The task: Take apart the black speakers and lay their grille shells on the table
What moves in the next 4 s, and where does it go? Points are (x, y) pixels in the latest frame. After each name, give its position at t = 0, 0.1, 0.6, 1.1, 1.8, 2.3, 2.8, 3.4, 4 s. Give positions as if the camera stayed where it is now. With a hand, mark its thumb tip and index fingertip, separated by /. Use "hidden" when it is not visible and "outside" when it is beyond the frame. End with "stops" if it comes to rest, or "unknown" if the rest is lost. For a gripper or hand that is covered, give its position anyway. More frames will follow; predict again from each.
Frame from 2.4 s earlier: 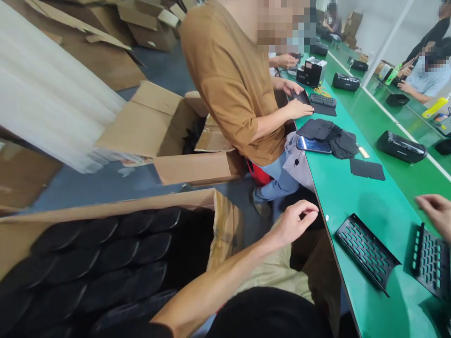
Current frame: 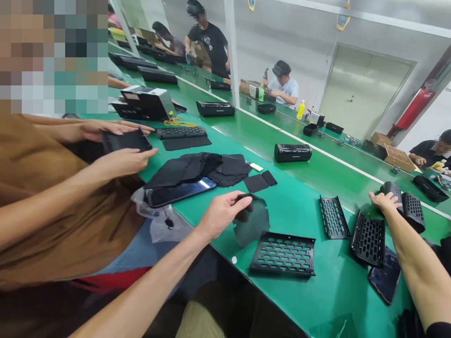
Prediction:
black perforated grille shell: (283, 254) (283, 254) (283, 254) (283, 254) (296, 258) (278, 259) (236, 294) (227, 305) (237, 303)
black mesh fabric sheet: (251, 220) (252, 206) (238, 214) (263, 229) (294, 257) (277, 259) (238, 293) (229, 304) (239, 304)
curved black grille shell: (391, 195) (385, 189) (372, 183) hidden hidden hidden hidden hidden hidden
left hand: (259, 197)/(254, 202) (257, 195)/(252, 200) (240, 198)/(239, 204) (266, 214)/(268, 214) (273, 253)/(267, 240) (258, 242)/(252, 244) (190, 301)/(191, 291) (169, 325)/(180, 310) outside/(190, 311)
right hand: (365, 189)/(373, 186) (361, 187)/(367, 183) (357, 190)/(362, 184) (311, 192)/(303, 181) (308, 247)/(315, 238) (290, 241)/(301, 240) (261, 260)/(267, 244) (257, 271)/(263, 264) (264, 269)/(274, 258)

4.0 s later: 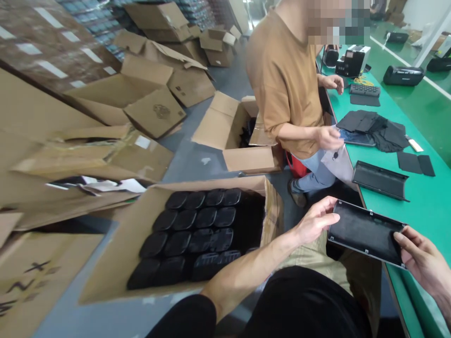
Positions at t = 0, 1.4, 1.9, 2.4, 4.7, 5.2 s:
black perforated grille shell: (366, 233) (373, 230) (373, 230) (373, 230) (309, 213) (306, 219)
black mesh fabric sheet: (365, 234) (372, 231) (372, 231) (372, 231) (309, 213) hidden
left hand: (343, 219)/(342, 208) (350, 214)/(352, 203) (350, 212)/(352, 202) (351, 213)/(352, 203) (303, 191)/(329, 201) (296, 218)/(327, 203)
right hand: (394, 233)/(396, 231) (404, 238)/(410, 235) (402, 237)/(408, 235) (402, 237)/(409, 237) outside unknown

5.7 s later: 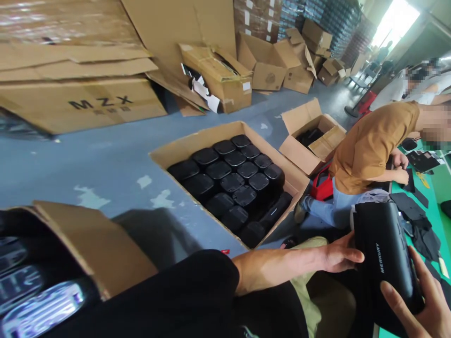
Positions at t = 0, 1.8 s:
black perforated grille shell: (354, 246) (396, 285)
black Merkury speaker: (386, 263) (426, 276)
left hand: (364, 263)/(373, 237) (367, 244)/(377, 244)
right hand: (385, 278)/(409, 249) (381, 280)/(423, 265)

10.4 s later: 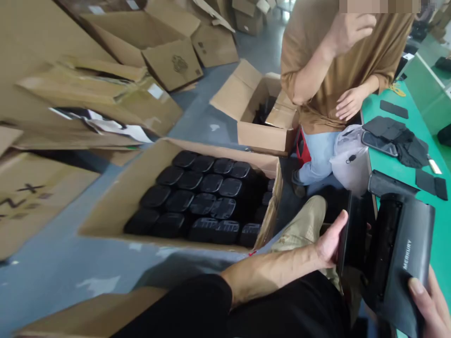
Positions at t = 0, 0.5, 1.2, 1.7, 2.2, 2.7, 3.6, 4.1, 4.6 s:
black perforated grille shell: (350, 239) (349, 234) (347, 226) (361, 242) (385, 252) hidden hidden hidden hidden
black Merkury speaker: hidden (379, 242) (369, 220) (379, 232) (403, 231) (371, 224) (379, 240) (385, 244) (379, 236)

